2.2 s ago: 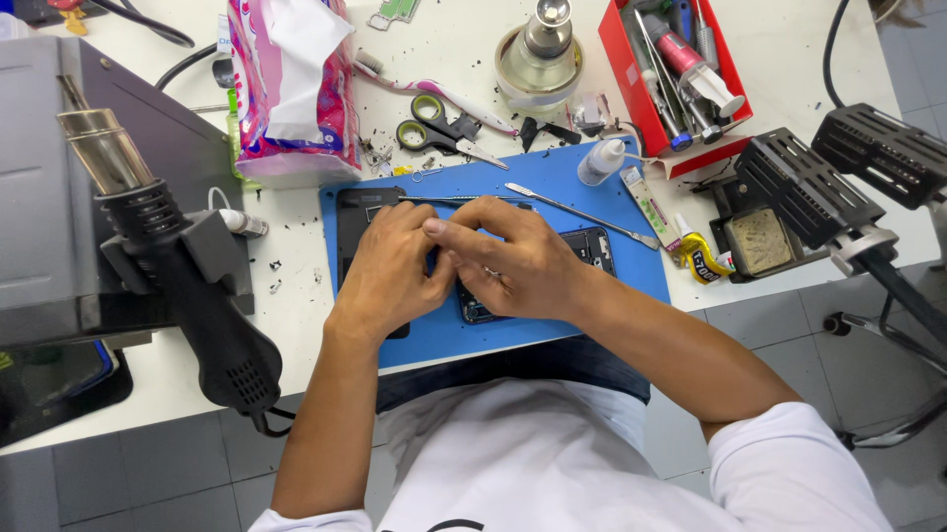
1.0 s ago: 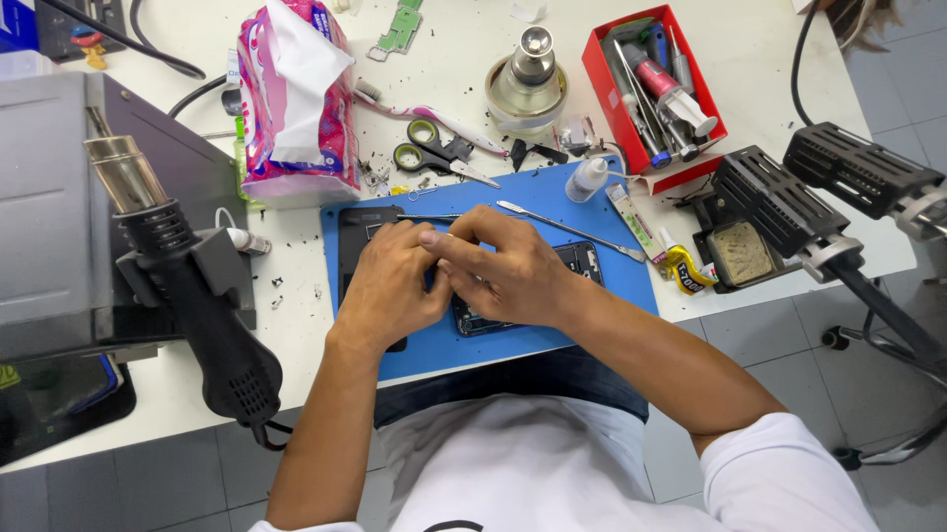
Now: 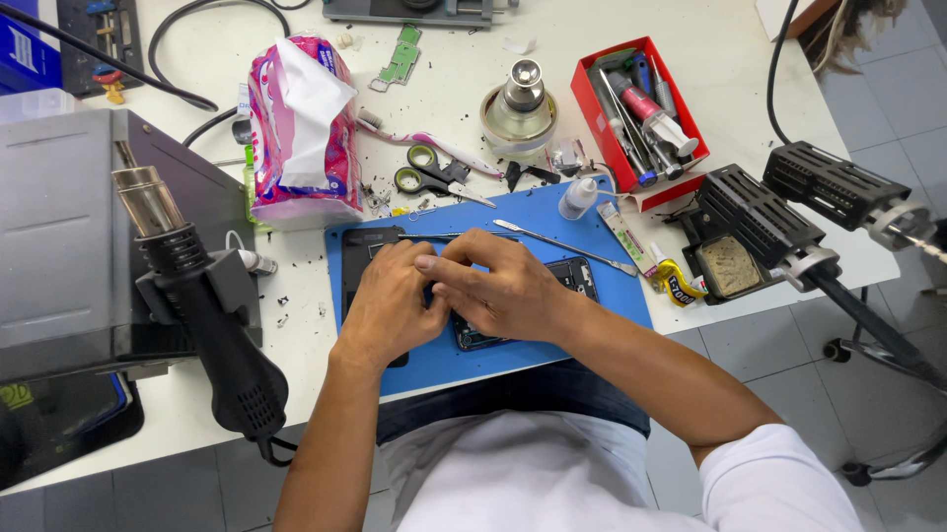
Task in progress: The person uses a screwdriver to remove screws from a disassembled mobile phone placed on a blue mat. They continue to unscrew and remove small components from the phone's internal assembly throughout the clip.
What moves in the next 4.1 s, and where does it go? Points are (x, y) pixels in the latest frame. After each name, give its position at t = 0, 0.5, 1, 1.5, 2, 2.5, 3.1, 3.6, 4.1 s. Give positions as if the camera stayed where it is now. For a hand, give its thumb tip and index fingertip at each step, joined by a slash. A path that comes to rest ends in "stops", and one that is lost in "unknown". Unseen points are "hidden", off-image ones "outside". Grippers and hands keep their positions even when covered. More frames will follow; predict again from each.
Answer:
gold precision screwdriver: hidden hidden (478, 223) (479, 222) (456, 252) hidden hidden hidden (447, 278)
left hand: (443, 284)/(430, 296) (445, 277)/(438, 287) (448, 277)/(452, 272) (455, 263)/(448, 266) (436, 262)/(439, 257) (438, 260)/(441, 258) (439, 268)/(445, 260) (444, 265)/(434, 282) (442, 261)/(438, 273)
right hand: (440, 284)/(414, 258) (442, 276)/(420, 242) (478, 232)/(496, 169) (473, 232)/(489, 170) (452, 270)/(442, 218) (437, 291)/(422, 265) (433, 303)/(413, 273) (443, 286)/(416, 264) (445, 289)/(425, 258)

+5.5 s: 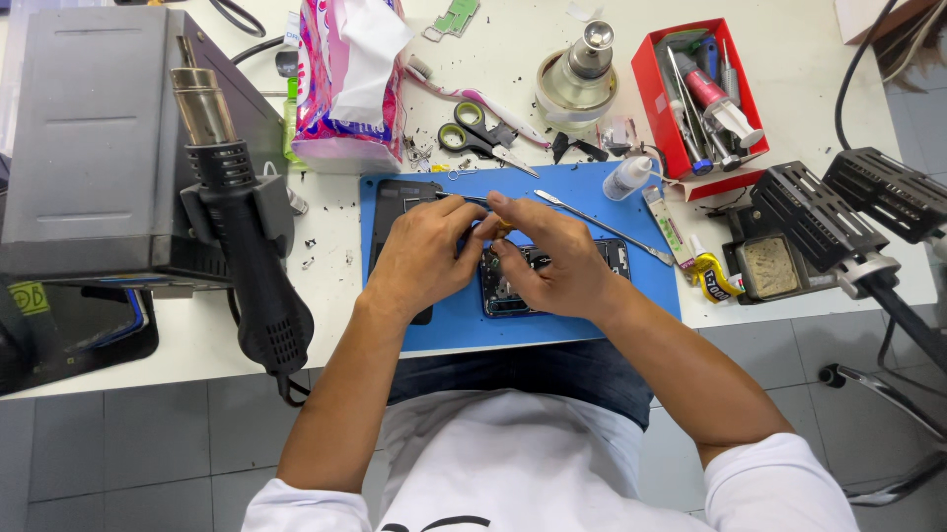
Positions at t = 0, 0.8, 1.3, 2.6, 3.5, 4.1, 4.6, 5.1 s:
gold precision screwdriver: (499, 231) (550, 191) (547, 203) (546, 225) hidden hidden (524, 244) (524, 242)
left hand: (482, 229)/(482, 227) (497, 232)/(502, 228) (500, 233)/(501, 232) (507, 308)/(506, 240) (524, 261)/(527, 262) (532, 272)/(521, 252) (486, 236)/(500, 230) (482, 241)/(501, 231)
right hand: (495, 244)/(485, 197) (548, 192)/(587, 132) (543, 197)/(568, 141) (539, 226)/(551, 183) (516, 238)/(502, 214) (515, 237)/(494, 217) (530, 239)/(506, 218) (528, 244)/(501, 219)

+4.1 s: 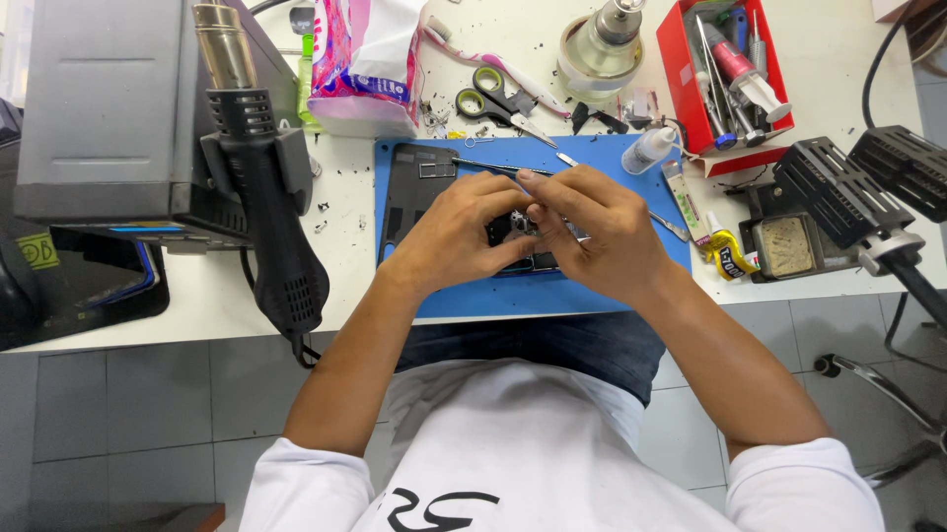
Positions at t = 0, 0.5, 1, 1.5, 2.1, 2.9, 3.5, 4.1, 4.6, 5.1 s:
gold precision screwdriver: hidden (541, 208) (542, 206) hidden hidden hidden hidden (541, 193) (576, 175) (571, 177)
left hand: (546, 240)/(536, 219) (500, 202)/(514, 197) (495, 208)/(515, 198) (496, 205)/(512, 196) (489, 190)/(512, 175) (486, 174)/(503, 133) (481, 175)/(500, 137) (494, 178)/(510, 152) (527, 220)/(529, 207) (529, 210)/(521, 210)
right hand: (533, 202)/(514, 179) (546, 205)/(525, 181) (544, 209)/(520, 181) (541, 210)/(513, 187) (543, 207)/(525, 184) (539, 209)/(526, 179) (536, 214)/(534, 172) (529, 213)/(537, 156) (561, 191)/(605, 118) (552, 194)/(596, 125)

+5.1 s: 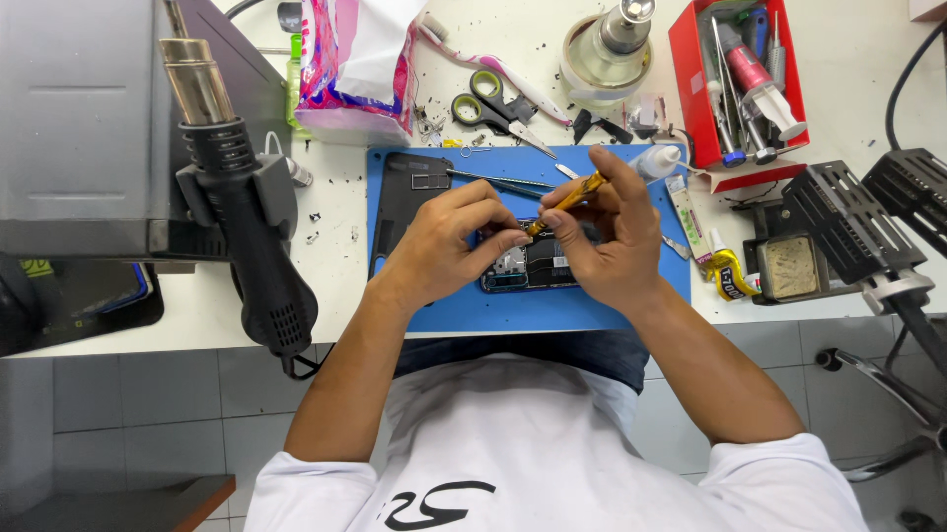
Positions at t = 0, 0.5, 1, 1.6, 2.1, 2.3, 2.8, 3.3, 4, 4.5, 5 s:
gold precision screwdriver: (570, 199) (540, 223) (535, 230) (533, 245) (531, 258) (528, 259) (524, 266) (519, 271) (511, 264) (505, 259) (517, 250)
left hand: (525, 231)/(517, 232) (501, 203)/(498, 211) (498, 202)/(499, 210) (504, 202)/(502, 209) (503, 204)/(500, 210) (504, 205)/(500, 207) (503, 207)/(498, 208) (500, 205)/(497, 207) (496, 201)/(499, 190) (497, 203)/(501, 181) (496, 204)/(503, 180)
right hand: (550, 215)/(597, 148) (526, 234)/(547, 176) (525, 244)/(540, 186) (501, 264)/(499, 234) (517, 262)/(507, 233) (515, 262)/(508, 232) (516, 266)/(512, 236) (512, 274)/(507, 246) (500, 274)/(482, 247) (503, 268)/(485, 229) (509, 268)/(502, 226)

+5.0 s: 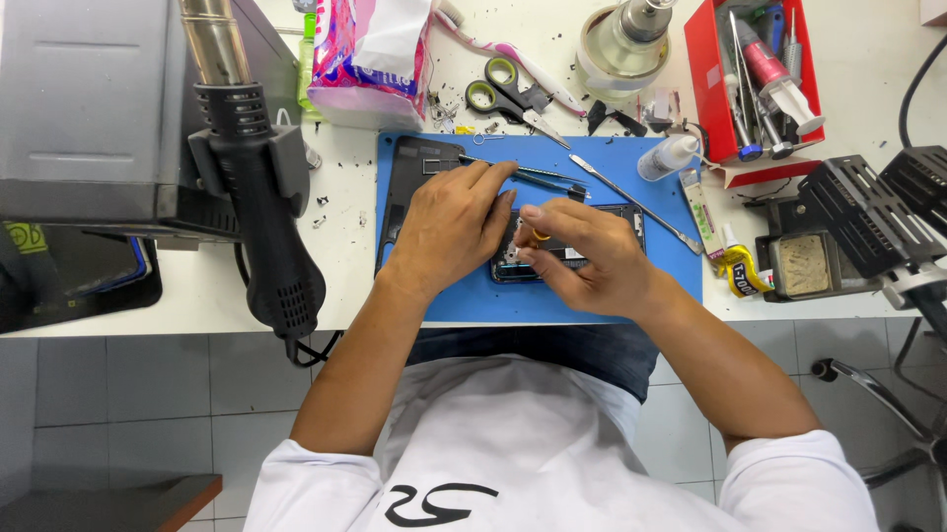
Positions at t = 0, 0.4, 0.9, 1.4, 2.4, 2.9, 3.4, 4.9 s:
gold precision screwdriver: (533, 235) (536, 228) (584, 190) (560, 202) (605, 171) (587, 173) (541, 207) hidden
left hand: (509, 192)/(516, 167) (510, 192)/(515, 168) (512, 184)/(520, 180) (512, 191)/(515, 197) (542, 229)/(528, 222) (540, 224)/(525, 228) (505, 178)/(516, 168) (493, 175)/(513, 155)
right hand: (523, 254)/(519, 208) (519, 249)/(523, 190) (573, 198)/(622, 124) (546, 213)/(578, 145) (607, 159)/(656, 105) (577, 168)/(617, 115) (535, 214)/(560, 155) (504, 246)/(494, 219)

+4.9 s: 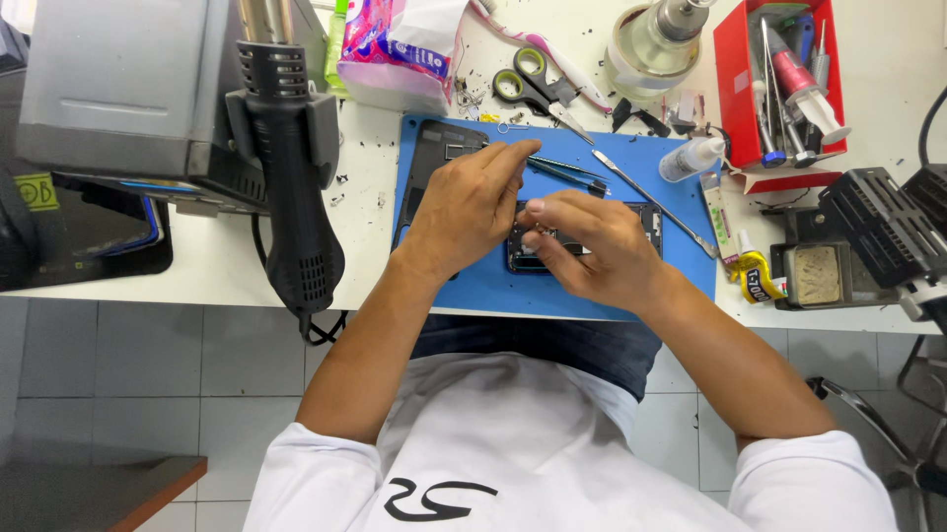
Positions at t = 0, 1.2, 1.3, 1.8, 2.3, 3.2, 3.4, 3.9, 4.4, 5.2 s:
gold precision screwdriver: hidden hidden hidden (541, 215) (542, 210) (546, 201) (568, 174) (595, 160) (587, 169) (573, 189)
left hand: (518, 165)/(540, 146) (516, 170)/(528, 151) (517, 170)/(528, 152) (518, 171)/(530, 152) (523, 170)/(531, 152) (524, 174)/(533, 153) (518, 170)/(532, 157) (523, 244)/(518, 243) (512, 244)/(502, 251) (515, 236)/(508, 239)
right hand: (527, 235)/(522, 205) (534, 228)/(525, 193) (533, 231)/(525, 201) (536, 224)/(530, 189) (535, 223)/(528, 177) (534, 221)/(533, 160) (557, 196)/(580, 115) (585, 163)/(626, 93) (578, 174)/(618, 101) (561, 197)/(591, 127)

